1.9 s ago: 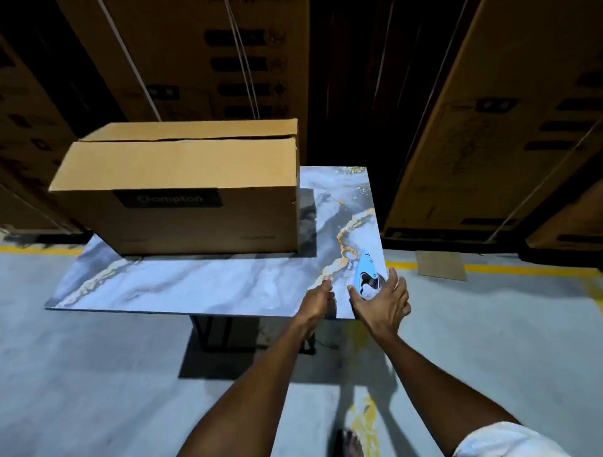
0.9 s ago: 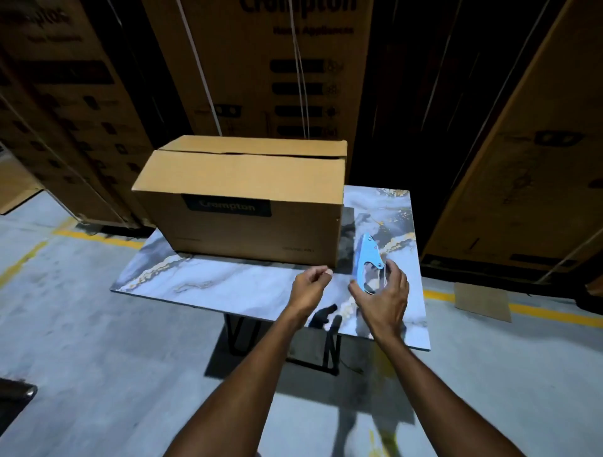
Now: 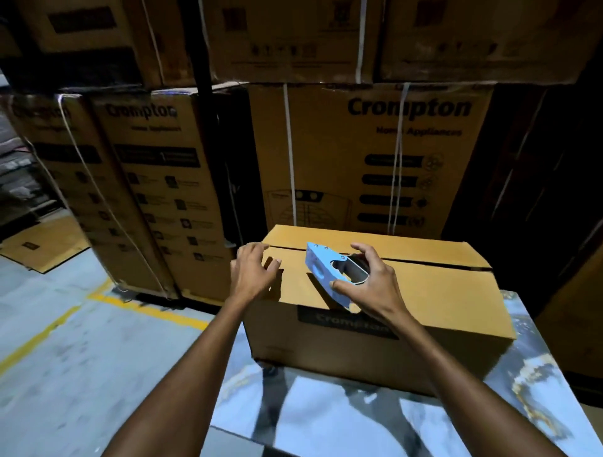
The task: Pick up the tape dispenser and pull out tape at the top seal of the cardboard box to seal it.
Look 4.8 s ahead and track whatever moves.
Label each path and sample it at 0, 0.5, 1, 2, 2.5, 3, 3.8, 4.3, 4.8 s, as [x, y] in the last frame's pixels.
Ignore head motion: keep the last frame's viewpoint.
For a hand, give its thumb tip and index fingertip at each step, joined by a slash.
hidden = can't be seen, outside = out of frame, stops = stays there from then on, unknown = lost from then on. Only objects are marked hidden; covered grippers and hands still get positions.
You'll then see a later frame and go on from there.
blue tape dispenser: [334, 271] [307, 248] [314, 259] [304, 245] [303, 260] [288, 252] [297, 237] [317, 240] [312, 249]
left hand: [278, 258]/[267, 245] [278, 256]/[281, 245] [270, 267]/[274, 258] [268, 242]/[280, 242] [272, 249]/[277, 255] [270, 251]/[274, 255] [268, 247]/[272, 252] [245, 250]/[246, 253] [245, 258]/[246, 261]
right hand: [333, 282]/[352, 243] [311, 246]/[321, 224] [321, 253]/[321, 242] [315, 234]/[302, 228] [315, 250]/[309, 238] [293, 270]/[290, 235] [307, 247]/[300, 227] [328, 251]/[321, 232] [321, 260]/[314, 242]

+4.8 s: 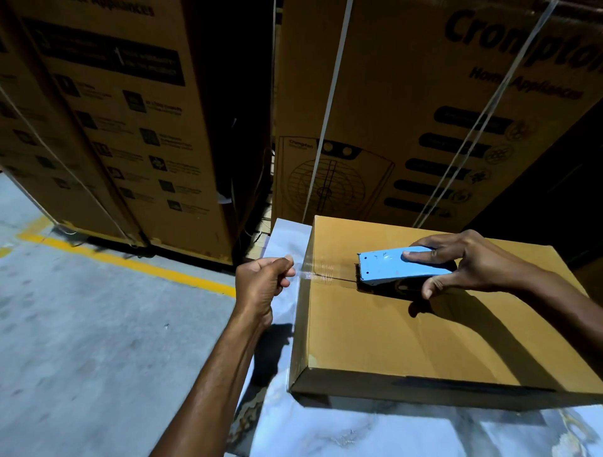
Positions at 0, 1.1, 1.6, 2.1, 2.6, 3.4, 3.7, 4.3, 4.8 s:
blue tape dispenser: [403, 266] [392, 272] [377, 274] [383, 280] [408, 278] [594, 292] [580, 291] [561, 295] [568, 306]
left hand: [289, 259]/[290, 264] [294, 277]/[297, 274] [317, 261]/[316, 285] [315, 264]/[310, 274] [317, 260]/[311, 272] [329, 264]/[320, 275] [392, 271]/[365, 254] outside/[545, 300] outside/[582, 323]
right hand: [426, 289]/[403, 252] [412, 293]/[389, 256] [380, 285]/[360, 254] [382, 292]/[359, 269] [415, 292]/[381, 264] outside/[558, 277] [598, 305]/[548, 276] [579, 305]/[537, 284] [590, 314]/[547, 294]

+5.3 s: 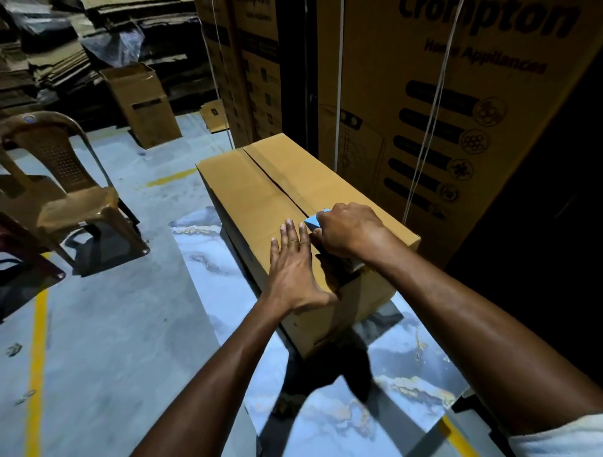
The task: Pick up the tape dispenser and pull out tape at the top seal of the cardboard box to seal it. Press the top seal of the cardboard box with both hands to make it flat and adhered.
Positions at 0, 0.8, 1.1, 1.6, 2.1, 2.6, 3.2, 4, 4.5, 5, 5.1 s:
blue tape dispenser: [318, 221] [417, 292] [423, 299] [399, 310] [396, 311] [405, 324] [378, 288] [391, 360] [380, 388] [376, 393] [376, 393]
brown Crompton cardboard box: [301, 236] [301, 236] [301, 236] [301, 236] [301, 236] [301, 236] [301, 236] [301, 233] [286, 241] [273, 234] [272, 237]
left hand: [340, 293]/[299, 220] [344, 298]/[312, 219] [346, 299]/[316, 220] [345, 302]/[335, 221] [377, 272]/[353, 236] [375, 272]/[352, 239] [369, 282]/[350, 237] [366, 292]/[354, 239] [303, 314]/[315, 258] [257, 304]/[260, 256] [251, 308]/[217, 255]
right hand: [314, 223]/[325, 215] [411, 311]/[403, 272] [414, 321]/[407, 278] [392, 329]/[386, 294] [389, 336]/[387, 299] [400, 362]/[400, 322] [374, 306]/[367, 301] [373, 370]/[380, 348] [346, 395]/[358, 374] [273, 301]/[343, 266] [265, 300]/[343, 268]

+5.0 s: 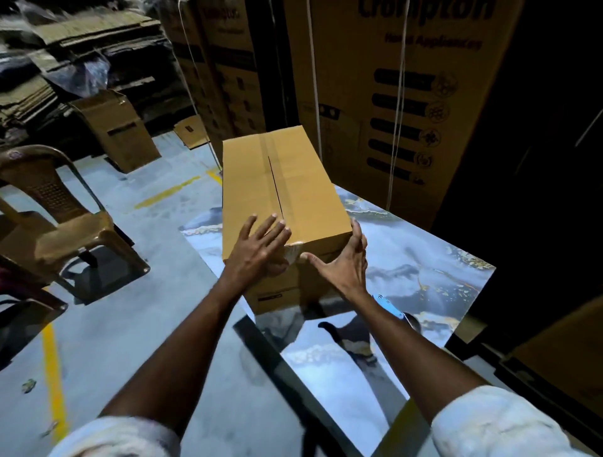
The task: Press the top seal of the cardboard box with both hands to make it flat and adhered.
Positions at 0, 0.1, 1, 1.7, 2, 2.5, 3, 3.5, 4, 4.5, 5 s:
brown Crompton cardboard box: [283, 215] [280, 216] [255, 228] [266, 223] [268, 219] [276, 221] [274, 225] [282, 221] [289, 226] [291, 233] [301, 243]
left hand: [285, 265]/[282, 224] [283, 266]/[248, 226] [209, 167]/[147, 155] [247, 211]/[153, 158] [241, 213]/[159, 176] [249, 229]/[171, 199] [241, 247]/[189, 217] [249, 246]/[201, 211] [252, 242]/[219, 197] [261, 196]/[246, 168] [264, 165]/[250, 146]
right hand: [302, 254]/[352, 220] [296, 254]/[353, 221] [240, 173]/[339, 164] [250, 176]/[339, 179] [246, 210]/[325, 201] [254, 249]/[328, 228] [255, 244]/[316, 216] [255, 231]/[307, 208] [259, 214]/[310, 192] [267, 198]/[310, 178] [268, 173]/[287, 156]

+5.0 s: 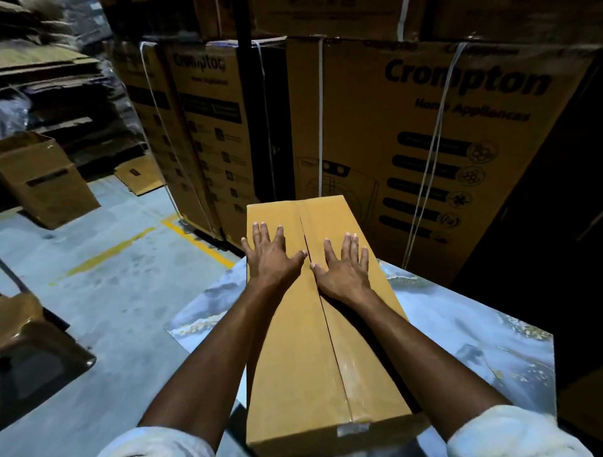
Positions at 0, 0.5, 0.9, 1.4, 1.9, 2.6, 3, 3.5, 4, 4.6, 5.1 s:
brown Crompton cardboard box: [322, 320] [329, 318] [329, 318] [329, 318] [329, 318] [329, 318] [329, 318] [329, 318] [325, 307] [342, 321] [302, 311]
left hand: [305, 250]/[279, 225] [303, 250]/[278, 225] [302, 249]/[276, 227] [300, 255]/[272, 237] [294, 231]/[270, 219] [295, 226]/[273, 213] [298, 224]/[272, 204] [301, 229]/[277, 202] [300, 209]/[281, 202] [296, 206]/[275, 210] [219, 214]/[193, 231]
right hand: [314, 262]/[330, 236] [313, 260]/[349, 227] [308, 260]/[352, 218] [310, 258]/[364, 227] [303, 231]/[348, 206] [304, 229]/[345, 202] [303, 234]/[346, 196] [302, 216]/[347, 195] [299, 253]/[338, 204] [287, 331]/[329, 283] [229, 346]/[257, 293]

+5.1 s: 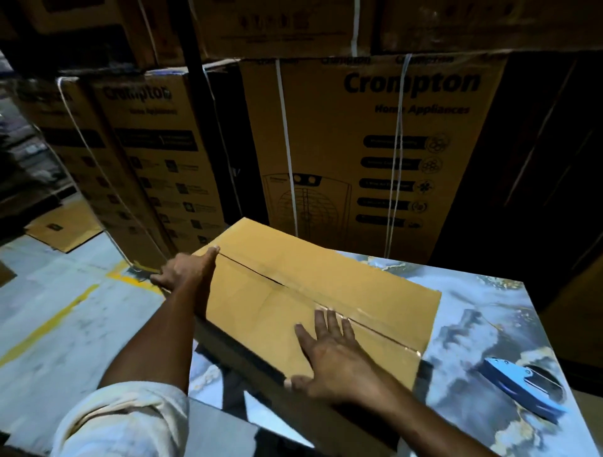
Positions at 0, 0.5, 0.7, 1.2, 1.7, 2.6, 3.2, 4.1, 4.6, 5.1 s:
brown Crompton cardboard box: [311, 325] [306, 298] [319, 292] [333, 281] [337, 283] [335, 285] [337, 286] [336, 286] [336, 283] [320, 279]
left hand: [217, 246]/[187, 271] [176, 291]/[160, 314] [193, 301]/[191, 331] [241, 323]/[236, 346] [224, 294]/[224, 258] [255, 310]/[244, 302] [259, 331]/[246, 298] [259, 329]/[243, 301] [259, 339]/[246, 299] [305, 305]/[296, 296]
right hand: [290, 377]/[297, 313] [343, 320]/[326, 301] [334, 314]/[319, 277] [316, 326]/[295, 287] [232, 324]/[256, 296] [267, 325]/[300, 322] [273, 342]/[305, 319] [268, 341]/[304, 320] [274, 353]/[302, 317] [306, 349]/[337, 324]

